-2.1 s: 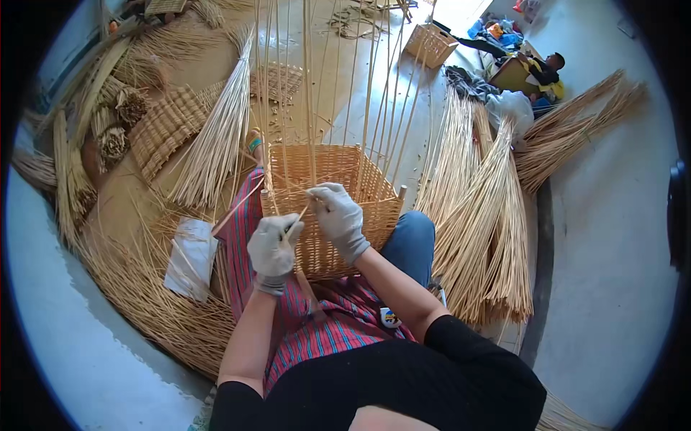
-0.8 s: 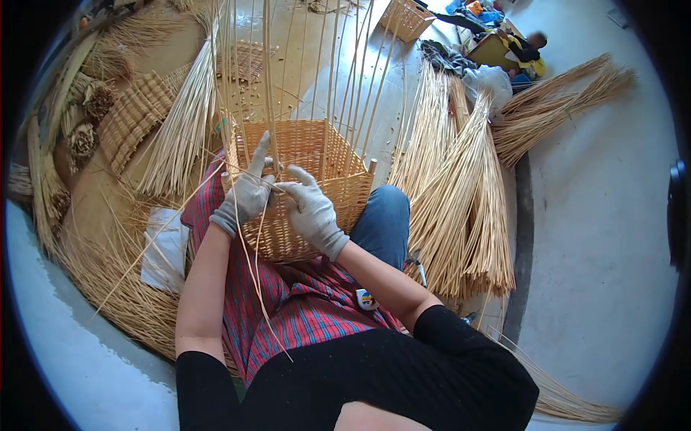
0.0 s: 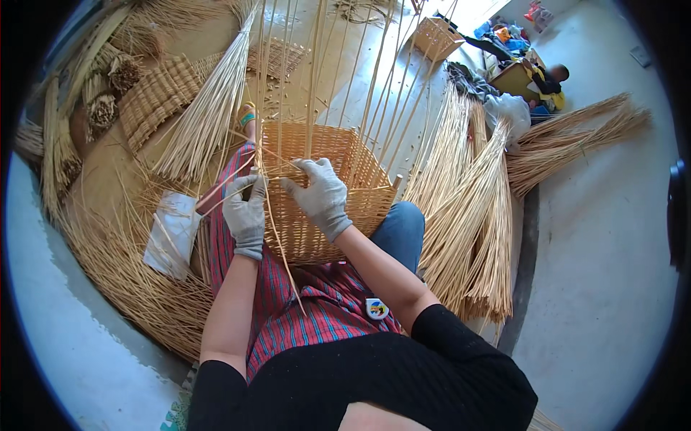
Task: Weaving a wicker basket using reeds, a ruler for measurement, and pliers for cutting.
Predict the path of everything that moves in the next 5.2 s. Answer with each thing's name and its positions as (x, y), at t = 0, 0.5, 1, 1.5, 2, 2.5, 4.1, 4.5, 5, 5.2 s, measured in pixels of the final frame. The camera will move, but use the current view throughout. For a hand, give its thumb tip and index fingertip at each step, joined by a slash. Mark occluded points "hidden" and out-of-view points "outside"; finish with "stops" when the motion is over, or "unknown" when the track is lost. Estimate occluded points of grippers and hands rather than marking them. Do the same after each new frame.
wicker basket with upright stakes: (322, 194) (324, 194) (324, 193) (323, 190) (322, 186) (316, 190) (318, 179) (317, 182) (315, 175) (319, 175)
long reed strand: (205, 213) (205, 213) (205, 213) (205, 213) (181, 217) (169, 209) hidden (218, 58) (228, 67) (233, 70)
long reed strand: (281, 250) (282, 256) (270, 256) (222, 223) (202, 290) (285, 175) hidden hidden hidden hidden
short thin reed piece: hidden hidden (317, 279) (314, 258) (314, 258) (314, 258) (314, 258) (314, 258) (314, 258) (325, 254)
left hand: (262, 180)/(257, 178) (288, 193)/(282, 181) (316, 240)/(317, 235) (262, 179)/(251, 158) (249, 179)/(256, 162) (253, 178)/(257, 169) (269, 127)/(272, 111) (281, 137)/(290, 118) (325, 173)/(313, 133) (327, 215)/(336, 221)
right hand: (285, 181)/(299, 166) (299, 175)/(299, 168) (296, 165)/(298, 161) (253, 213)/(245, 190) (269, 220)/(259, 206) (315, 183)/(310, 173) (368, 145)/(364, 129) (322, 120)/(322, 120) (342, 195)/(334, 181) (328, 277)/(330, 254)

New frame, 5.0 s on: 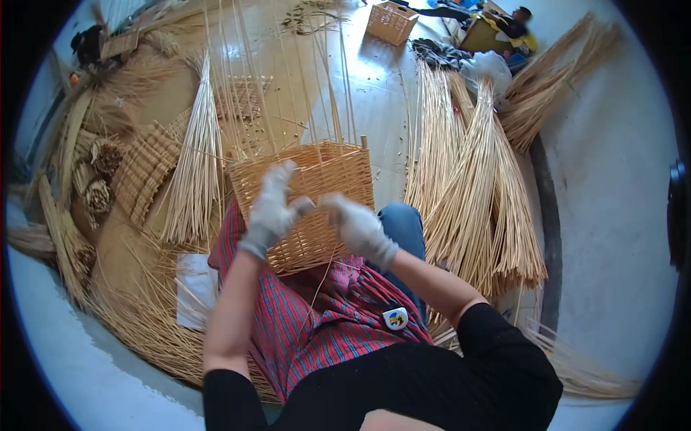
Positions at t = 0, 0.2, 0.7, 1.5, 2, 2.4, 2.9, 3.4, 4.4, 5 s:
wicker basket with upright stakes: (306, 205) (309, 204) (309, 204) (309, 204) (306, 203) (310, 189) (307, 190) (306, 190) (304, 189) (334, 212)
blue and white tape measure: (395, 319) (390, 311) (377, 291) (326, 275) (308, 271) (310, 286) (310, 285) (299, 293) (298, 294) (414, 326)
short thin reed piece: (320, 287) (324, 287) (358, 258) hidden hidden hidden hidden hidden hidden hidden
left hand: (313, 201)/(291, 165) (326, 241)/(338, 243) (353, 283)/(354, 274) (188, 290)/(183, 287) (232, 190)/(224, 175) (248, 153)/(239, 130) (245, 150)/(226, 131) (241, 159)/(226, 139) (237, 157)/(225, 136) (250, 232)/(232, 216)
right hand: (337, 216)/(325, 205) (343, 300)/(340, 277) (367, 298)/(372, 283) (312, 265)/(316, 268) (301, 247)/(304, 251) (307, 267)/(308, 275) (306, 266)/(310, 270) (294, 273)/(298, 279) (293, 274)/(295, 278) (442, 271)/(445, 256)

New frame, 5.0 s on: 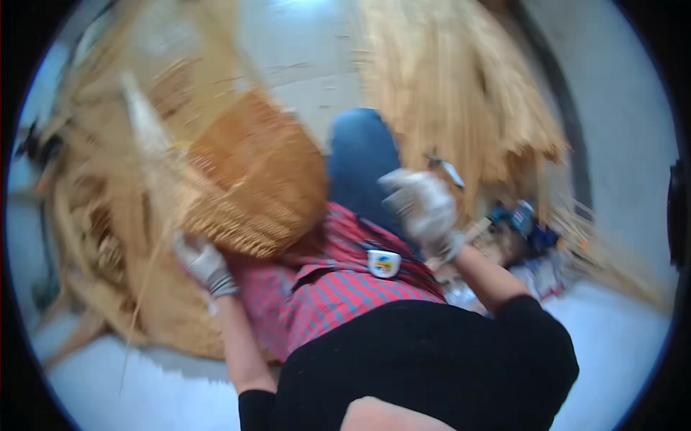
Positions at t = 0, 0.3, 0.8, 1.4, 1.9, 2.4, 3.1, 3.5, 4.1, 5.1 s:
wicker basket with upright stakes: (254, 178) (268, 170) (271, 154) (275, 154) (272, 152) (274, 148) (267, 152) (267, 148) (268, 150) (269, 159)
red-handled cutting pliers: (444, 169) (444, 169) (429, 173) (457, 179) (265, 155) (305, 165) (251, 183) (248, 187) (253, 177) (188, 108)
long reed strand: (140, 296) (140, 296) (140, 296) (140, 296) (333, 162) hidden hidden hidden hidden hidden
left hand: (200, 233)/(179, 230) (217, 219)/(195, 213) (228, 180)/(199, 173) (248, 164)/(205, 150) (253, 170)/(208, 151) (250, 168)/(215, 147) (247, 173)/(221, 162) (246, 169)/(218, 158) (242, 167)/(202, 150) (230, 152)/(229, 147)
right hand: (397, 204)/(395, 184) (427, 177)/(456, 158) (420, 184)/(453, 163) (449, 174)/(453, 169) (294, 171)/(272, 121) (283, 177)/(280, 158) (255, 179)/(232, 160) (255, 171)/(231, 157) (225, 170)/(230, 156) (219, 102)/(201, 74)

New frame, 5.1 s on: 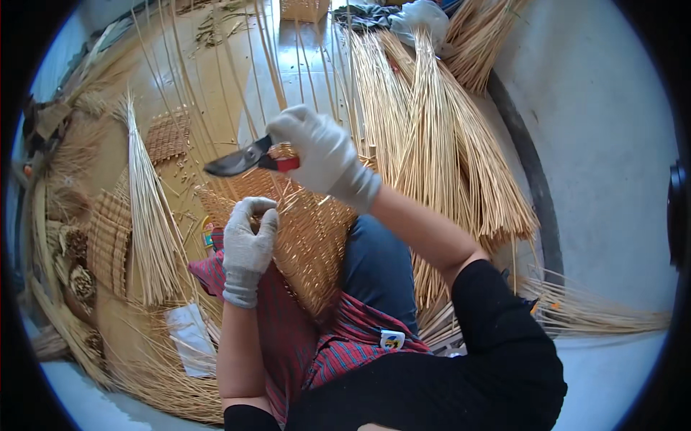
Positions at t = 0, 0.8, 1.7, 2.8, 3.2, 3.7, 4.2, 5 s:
wicker basket with upright stakes: (297, 226) (304, 223) (304, 222) (283, 221) (257, 228) stops
red-handled cutting pliers: (257, 157) (311, 160) (347, 160) (407, 214) (359, 247) (254, 231) (255, 216) hidden
left hand: (272, 212)/(270, 207) (272, 208)/(267, 201) (273, 208)/(272, 201) (223, 218)/(217, 194) (191, 232)/(183, 210) (210, 232)/(204, 205) (211, 231)/(204, 202) (195, 236)/(176, 216)
right hand: (279, 161)/(277, 130) (318, 152)/(297, 142) (341, 142)/(339, 140) (386, 227)/(380, 222) (342, 252)/(347, 267) (239, 225)/(261, 231) (247, 211)/(261, 217) (411, 249)/(423, 233)

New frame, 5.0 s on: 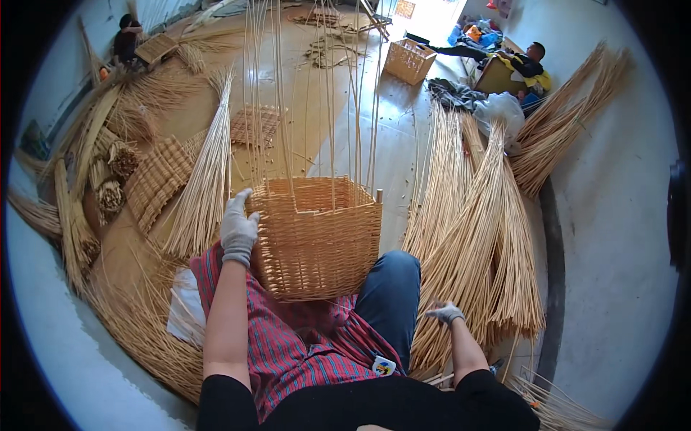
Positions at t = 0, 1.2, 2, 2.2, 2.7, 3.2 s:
wicker basket with upright stakes: (316, 237) (310, 237) (309, 235) (319, 225) (335, 200) (303, 229)
blue and white tape measure: (383, 366) (378, 350) (406, 326) (418, 303) (391, 279) (370, 258)
left hand: (255, 215)/(247, 190) (326, 271)/(330, 259) (370, 224)/(363, 199) (350, 185)/(343, 166) (221, 156)/(229, 141) (258, 247)/(237, 220)
right hand: (425, 311)/(441, 303) (375, 360)/(364, 337) (420, 319)/(396, 321) (425, 296)/(414, 293) (431, 202)/(417, 209) (358, 258)/(367, 248)

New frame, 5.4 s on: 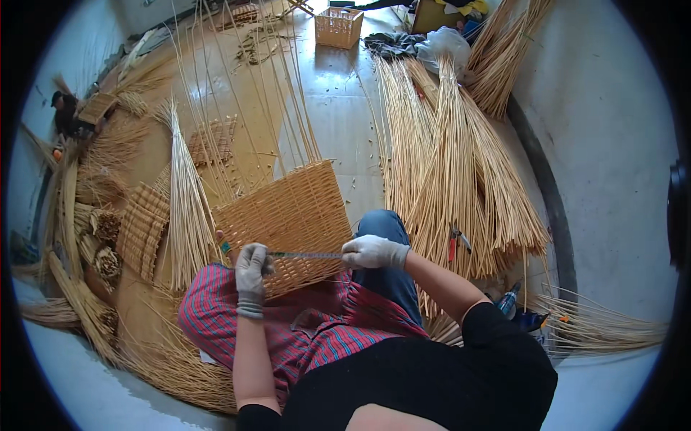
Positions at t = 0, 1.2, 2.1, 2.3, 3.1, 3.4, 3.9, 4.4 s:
wicker basket with upright stakes: (285, 226) (288, 201) (285, 206) (284, 207) (287, 212) (288, 220) (290, 232) (296, 245)
blue and white tape measure: (354, 256) (343, 278) (330, 284) (331, 284) (332, 291) (329, 294) (340, 274) (355, 251)
left hand: (260, 248)/(263, 249) (290, 266)/(278, 234) unknown
right hand: (342, 259)/(347, 261) (337, 269)/(339, 273) (322, 266)/(319, 274) (322, 266)/(319, 273) (321, 279)/(324, 285) (317, 282)/(318, 287) (341, 246)/(331, 252) (360, 230)/(349, 237)

